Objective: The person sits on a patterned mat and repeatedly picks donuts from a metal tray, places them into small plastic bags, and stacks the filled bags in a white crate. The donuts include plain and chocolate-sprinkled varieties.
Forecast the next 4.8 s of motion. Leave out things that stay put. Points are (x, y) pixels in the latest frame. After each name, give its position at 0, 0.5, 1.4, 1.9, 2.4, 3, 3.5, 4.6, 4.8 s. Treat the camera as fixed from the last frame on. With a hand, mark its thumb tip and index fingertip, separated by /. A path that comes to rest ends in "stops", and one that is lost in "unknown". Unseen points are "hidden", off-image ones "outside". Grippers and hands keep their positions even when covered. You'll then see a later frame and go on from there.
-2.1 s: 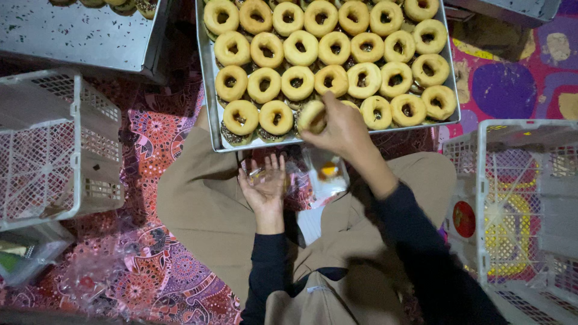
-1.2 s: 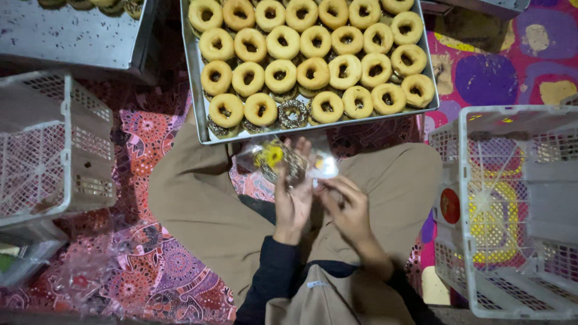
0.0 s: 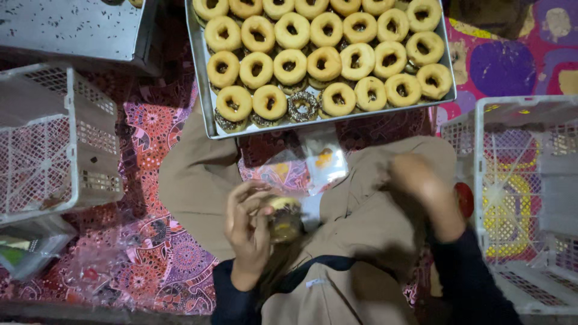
chocolate-sprinkled donut: (283, 219) (274, 217) (264, 163) (260, 144) stops
chocolate-sprinkled donut: (338, 99) (338, 99) (338, 99) (338, 99) (338, 99) (329, 134) (308, 162) (312, 195) (312, 197)
clear bag with yellow logo: (283, 223) (273, 220) (264, 164) (260, 144) stops
clear bag with yellow logo: hidden hidden hidden (321, 190) (369, 138) (272, 152) (307, 164) (312, 200) (312, 201)
left hand: (263, 203)/(265, 203) (255, 182)/(253, 185) (253, 150)/(242, 137) (327, 175)/(328, 176) (349, 189)/(337, 167) (244, 149)/(257, 140) (298, 164)/(285, 141) (317, 227)/(312, 216) (315, 217)/(305, 217)
right hand: (356, 168)/(356, 147) (290, 192)/(287, 187) (293, 162)/(300, 160) (335, 188)/(328, 178) (327, 173)/(337, 136) (331, 157)/(340, 118) (339, 172)/(342, 161) (326, 220)/(325, 206) (327, 225)/(314, 215)

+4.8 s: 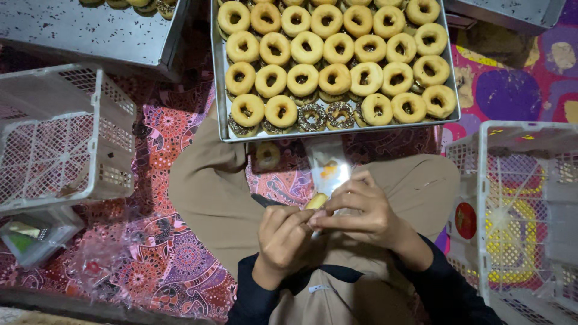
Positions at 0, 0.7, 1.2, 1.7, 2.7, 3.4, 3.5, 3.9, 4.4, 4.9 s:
chocolate-sprinkled donut: (316, 202) (264, 193) (269, 163) (276, 153) (276, 153) (276, 153) (276, 153) (276, 153) (276, 153) (323, 160)
chocolate-sprinkled donut: (377, 109) (377, 109) (377, 109) (377, 109) (380, 115) (330, 200) (336, 235) (346, 210) (271, 191) (274, 171)
clear bag with yellow logo: (316, 205) (264, 190) (269, 162) (276, 153) (276, 153) (276, 153) (276, 153) (276, 153) (276, 153) (323, 160)
clear bag with yellow logo: hidden hidden hidden (316, 166) (287, 173) (326, 205) (334, 234) (348, 209) (270, 192) (274, 171)
left hand: (318, 223)/(309, 222) (247, 179)/(242, 183) (260, 165)/(252, 169) (312, 170)/(303, 161) (268, 165)/(278, 156) (300, 186)/(297, 172) (314, 200)/(327, 200) (337, 229)/(332, 219) (250, 187)/(250, 186) (264, 163)/(249, 161)
right hand: (330, 232)/(318, 221) (277, 193)/(276, 184) (326, 165)/(327, 156) (325, 159)/(324, 152) (374, 129)/(394, 106) (329, 226)/(325, 219) (343, 217)/(340, 204) (347, 229)/(344, 222) (283, 187)/(284, 184) (275, 168)/(282, 170)

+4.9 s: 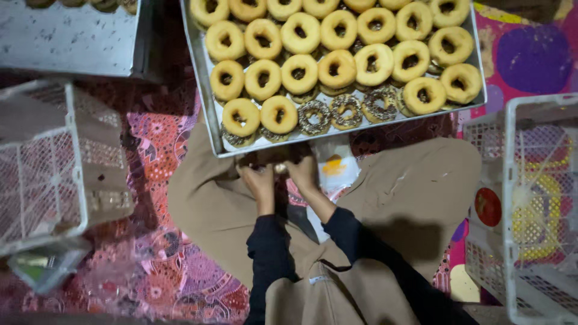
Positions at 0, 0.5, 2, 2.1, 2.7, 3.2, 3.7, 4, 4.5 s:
chocolate-sprinkled donut: (333, 163) (393, 172) hidden hidden hidden hidden hidden hidden hidden
chocolate-sprinkled donut: (280, 168) (374, 161) hidden hidden hidden hidden hidden hidden hidden
chocolate-sprinkled donut: (424, 96) (424, 96) (424, 96) (424, 96) (430, 107) (319, 176) (393, 282) (344, 229) (304, 231)
clear bag with yellow logo: (333, 163) (393, 172) hidden hidden hidden hidden hidden hidden hidden
clear bag with yellow logo: (280, 168) (394, 158) hidden hidden hidden hidden hidden hidden hidden
clear bag with yellow logo: hidden hidden (374, 176) (392, 160) (298, 174) (317, 181) (399, 287) (353, 241) (303, 230)
left hand: (269, 161)/(252, 160) (350, 171)/(364, 162) (366, 182)/(371, 172) (386, 203)/(389, 182) (276, 165)/(289, 156) (315, 173)/(300, 144) (355, 250)/(351, 238) (366, 276)/(370, 267) (276, 195)/(276, 191)
right hand: (281, 163)/(288, 165) (380, 187)/(394, 150) (370, 188)/(365, 177) (379, 196)/(381, 170) (420, 132)/(448, 93) (364, 206)/(356, 189) (424, 252)/(413, 236) (381, 272)/(379, 257) (328, 196)/(316, 176)

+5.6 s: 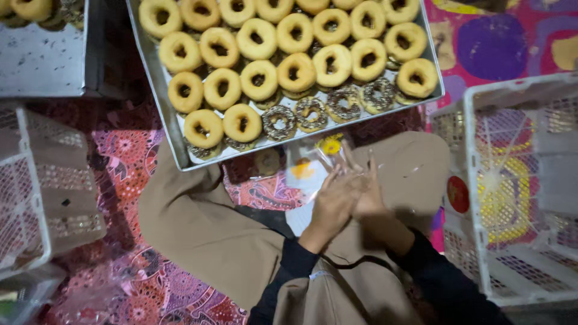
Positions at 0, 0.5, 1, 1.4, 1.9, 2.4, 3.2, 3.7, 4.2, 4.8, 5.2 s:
chocolate-sprinkled donut: (416, 79) (407, 76) (317, 213) (303, 197) (321, 234) (277, 243) (263, 163) stops
chocolate-sprinkled donut: (242, 123) (242, 123) (242, 123) (242, 123) (242, 123) (242, 123) (242, 123) (242, 123) (228, 120) (246, 202) (315, 285)
clear bag with yellow logo: (332, 151) (274, 177) (278, 182) (297, 196) (320, 238) (277, 245) (263, 163) stops
clear bag with yellow logo: hidden hidden hidden hidden hidden hidden hidden (322, 155) (195, 199) (237, 203) (316, 286)
left hand: (353, 189)/(355, 177) (258, 169)/(265, 164) (261, 184)/(272, 167) (288, 197)/(278, 175) (329, 273)/(321, 269) (248, 213)/(250, 212) (254, 163)/(244, 169) (325, 200)/(318, 181) (171, 204)/(182, 190) (229, 201)/(216, 171) (286, 253)/(295, 239)
right hand: (341, 172)/(341, 154) (385, 90)/(415, 72) (327, 230)/(333, 204) (321, 223)/(322, 212) (344, 266)/(336, 258) (318, 213)/(307, 192) (295, 144)/(295, 135) (309, 197)/(301, 173) (227, 135)/(239, 109) (277, 229)/(274, 203) (320, 253)/(304, 239)

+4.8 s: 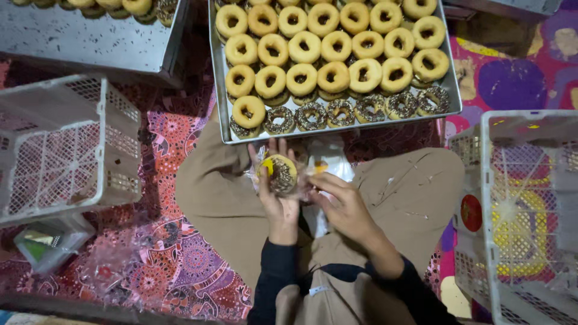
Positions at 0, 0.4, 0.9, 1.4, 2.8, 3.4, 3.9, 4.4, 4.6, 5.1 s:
chocolate-sprinkled donut: (292, 154) (292, 154) (292, 154) (292, 154) (554, 142) hidden hidden hidden hidden hidden
chocolate-sprinkled donut: (279, 173) (335, 241) (336, 211) (260, 194) (527, 152) hidden hidden hidden hidden hidden
clear bag with yellow logo: (292, 154) (292, 154) (292, 154) (292, 154) (554, 142) hidden hidden hidden hidden hidden
clear bag with yellow logo: (273, 171) (335, 243) (339, 210) (260, 194) (526, 152) hidden hidden hidden hidden hidden
clear bag with yellow logo: hidden hidden hidden hidden hidden hidden (318, 166) (354, 156) (370, 145) (291, 176)
left hand: (266, 169)/(258, 144) (313, 210)/(321, 204) (327, 237)/(323, 222) (244, 199)/(241, 197) (391, 188)/(376, 152) (311, 181)/(300, 169) (327, 182)/(315, 173) (350, 192)/(358, 181) (297, 168)/(300, 167) (263, 165)/(280, 156)
right hand: (305, 196)/(306, 174) (343, 213)/(331, 198) (351, 203)/(350, 192) (275, 194)/(276, 194) (520, 155)/(552, 141) (526, 128)/(533, 123) (322, 157)/(325, 143) (352, 184)/(349, 161) (356, 168)/(356, 144) (297, 216)/(283, 184)

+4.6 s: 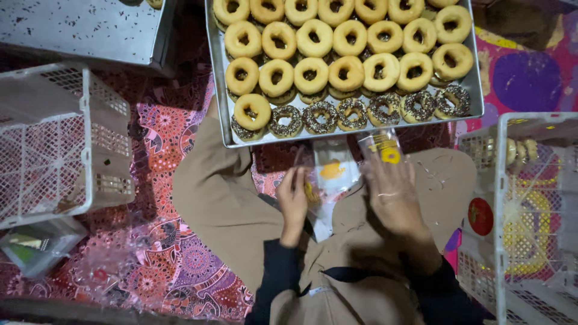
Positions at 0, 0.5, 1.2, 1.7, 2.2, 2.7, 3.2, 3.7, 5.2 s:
chocolate-sprinkled donut: (252, 112) (252, 112) (282, 164) (295, 208) (297, 207) (356, 247) (306, 237) (254, 224) (281, 157)
chocolate-sprinkled donut: (242, 76) (242, 76) (242, 76) (242, 76) (242, 76) (242, 76) (242, 76) (242, 76) (236, 90)
clear bag with yellow logo: (384, 152) (297, 183) (226, 186) (264, 188) (284, 201) (351, 253) (303, 236) (254, 226) (281, 157)
left hand: (302, 172)/(305, 170) (267, 170)/(284, 159) (202, 189)/(215, 175) (243, 184)/(249, 163) (289, 213)/(277, 164) (336, 265)/(329, 257) (295, 235)/(296, 232) (237, 226)/(235, 233) (186, 187)/(200, 175)
right hand: (368, 176)/(368, 150) (304, 227)/(290, 193) (286, 185)/(287, 139) (309, 220)/(314, 191) (327, 233)/(328, 211) (372, 268)/(363, 256) (419, 141)/(419, 127) (270, 219)/(270, 223) (243, 111)/(231, 69)

